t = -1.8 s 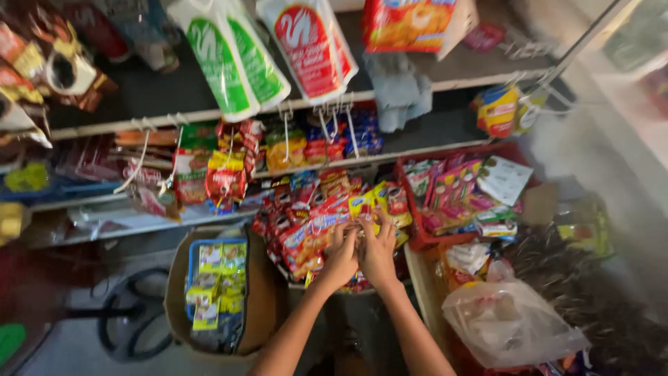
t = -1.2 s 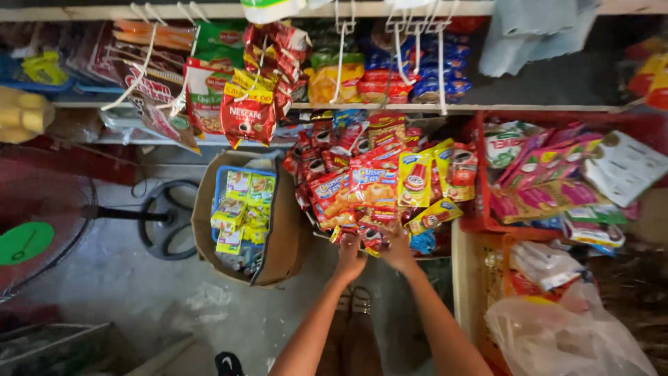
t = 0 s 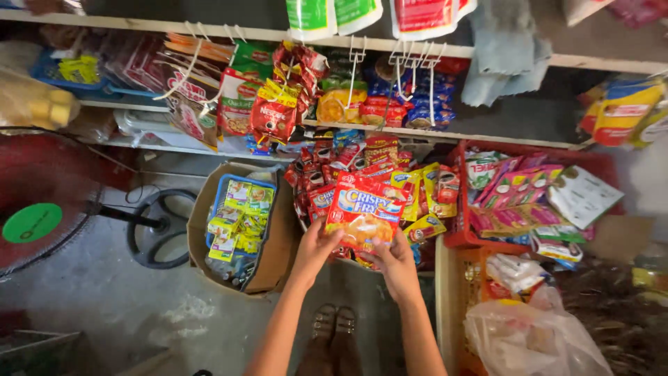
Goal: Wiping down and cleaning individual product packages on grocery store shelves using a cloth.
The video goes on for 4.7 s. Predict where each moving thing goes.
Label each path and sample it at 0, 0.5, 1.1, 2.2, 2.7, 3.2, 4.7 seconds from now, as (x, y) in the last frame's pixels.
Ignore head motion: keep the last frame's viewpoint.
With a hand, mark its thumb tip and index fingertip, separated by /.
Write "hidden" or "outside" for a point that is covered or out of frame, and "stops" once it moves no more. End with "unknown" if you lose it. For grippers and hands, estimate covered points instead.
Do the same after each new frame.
red Crispy Fry packet: (365, 214) (359, 335) (340, 375) outside outside outside outside
left hand: (340, 232)/(337, 219) (333, 292)/(339, 251) (325, 278)/(339, 271) (343, 352)/(343, 341) (333, 317)/(338, 313) (340, 332)/(341, 332) outside
right hand: (376, 240)/(379, 221) (398, 284)/(384, 269) (383, 314)/(378, 286) (370, 342)/(378, 345) (364, 337)/(374, 337) (369, 339)/(376, 339) outside

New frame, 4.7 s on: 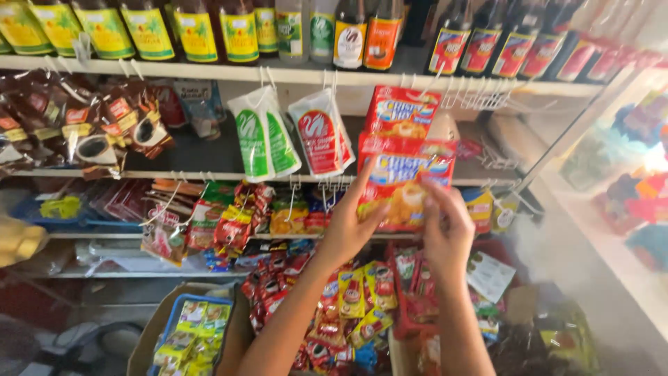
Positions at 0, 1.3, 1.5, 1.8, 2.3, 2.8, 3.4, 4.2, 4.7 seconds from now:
red Crispy Fry packet: (405, 183) (404, 129) (406, 129) (395, 132) stops
red Crispy Fry packet: (279, 306) (279, 306) (279, 306) (279, 306) (279, 306) (279, 306) (283, 309) (280, 304) (268, 333)
left hand: (390, 208)/(371, 159) (401, 146)/(389, 107) (399, 157)/(389, 117) (388, 189)/(389, 159) (330, 260)/(328, 234) (274, 346)/(273, 332) (276, 325)/(264, 320) (250, 315)/(257, 296) (234, 318)/(244, 315)
right hand: (430, 198)/(425, 184) (426, 141)/(427, 123) (419, 158)/(423, 128) (390, 192)/(400, 159) (331, 264)/(333, 231) (306, 356)/(307, 332) (295, 331)/(294, 318) (308, 298)/(303, 299) (298, 324)/(294, 320)

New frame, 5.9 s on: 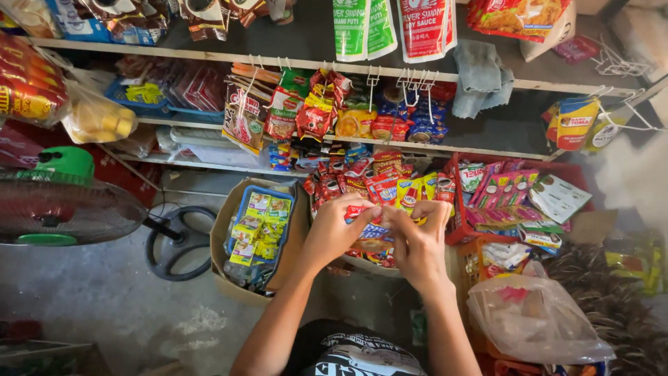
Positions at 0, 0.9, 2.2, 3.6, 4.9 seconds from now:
red Crispy Fry packet: (372, 230) (374, 223) (606, 11) outside hidden
left hand: (379, 211)/(374, 211) (368, 203)/(369, 206) outside outside (318, 265)/(320, 254)
right hand: (397, 229)/(389, 210) (401, 219)/(406, 201) (621, 3)/outside outside (366, 264)/(362, 252)

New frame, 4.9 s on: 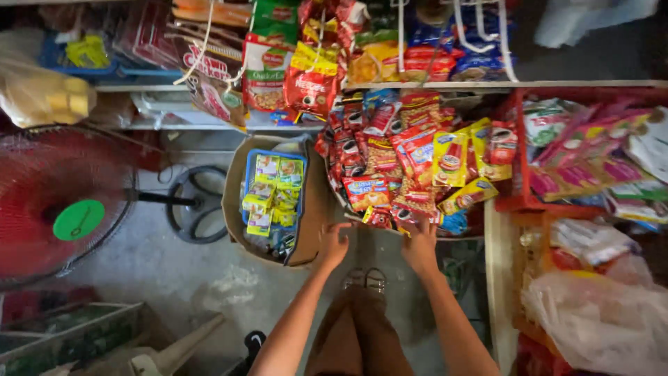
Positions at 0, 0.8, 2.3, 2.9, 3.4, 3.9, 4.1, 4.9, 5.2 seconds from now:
red Crispy Fry packet: (367, 193) (369, 177) (365, 273) (376, 313) (385, 327) (381, 313) (409, 286) hidden hidden
left hand: (347, 235)/(348, 223) (364, 194)/(351, 182) (346, 256)/(353, 247) (374, 318)/(382, 299) (374, 326)/(385, 319) (367, 309)/(379, 295) (386, 276)/(393, 272) unknown
right hand: (405, 236)/(400, 222) (381, 195)/(381, 180) (396, 294)/(398, 278) (394, 345)/(402, 344) (399, 352)/(401, 368) (416, 349)/(428, 359) (455, 342)/(490, 328) unknown

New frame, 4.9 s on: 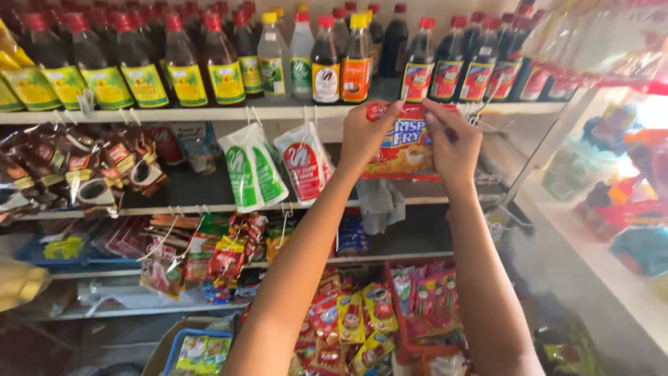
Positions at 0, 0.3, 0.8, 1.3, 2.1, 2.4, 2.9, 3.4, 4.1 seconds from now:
red Crispy Fry packet: (407, 140) (409, 123) (402, 144) (402, 146) hidden hidden hidden hidden hidden
yellow UFC ketchup pouch: (351, 317) (351, 317) (351, 317) (351, 317) (351, 317) (351, 317) (351, 317) (341, 313) (326, 326)
left hand: (400, 103)/(396, 113) (404, 90)/(398, 98) (397, 116)/(390, 117) (384, 134)/(382, 117) (356, 313)/(360, 305) outside/(332, 369) (339, 359)/(337, 349) (341, 348)/(332, 335) (331, 337)/(330, 326)
right hand: (429, 116)/(428, 102) (432, 100)/(430, 86) (420, 125)/(417, 110) (408, 145)/(410, 129) (383, 294)/(382, 278) (367, 365)/(366, 346) (362, 363)/(361, 346) (350, 342)/(353, 346) (338, 370)/(341, 360)

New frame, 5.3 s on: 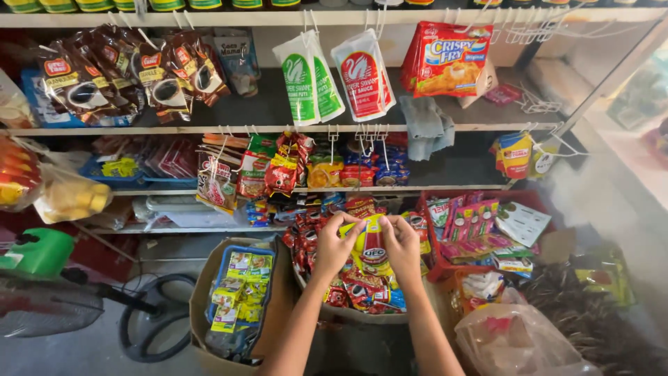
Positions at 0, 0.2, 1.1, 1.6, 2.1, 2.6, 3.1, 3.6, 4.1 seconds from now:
yellow UFC ketchup pouch: (371, 244) (371, 234) (399, 184) (391, 183) (392, 177) (393, 179) (391, 168) (384, 163) (390, 172)
left hand: (363, 222)/(358, 224) (364, 214)/(361, 214) (390, 172)/(384, 175) (384, 171)/(382, 168) (386, 167)/(383, 165) (385, 169)/(382, 168) (382, 172)/(380, 162) (376, 179)/(377, 176) (386, 169)/(390, 173)
right hand: (382, 220)/(378, 224) (383, 213)/(378, 212) (400, 174)/(398, 173) (392, 173)/(392, 169) (394, 168)/(394, 165) (395, 170)/(394, 168) (394, 164)/(392, 165) (427, 157)/(418, 141) (393, 154)/(389, 161)

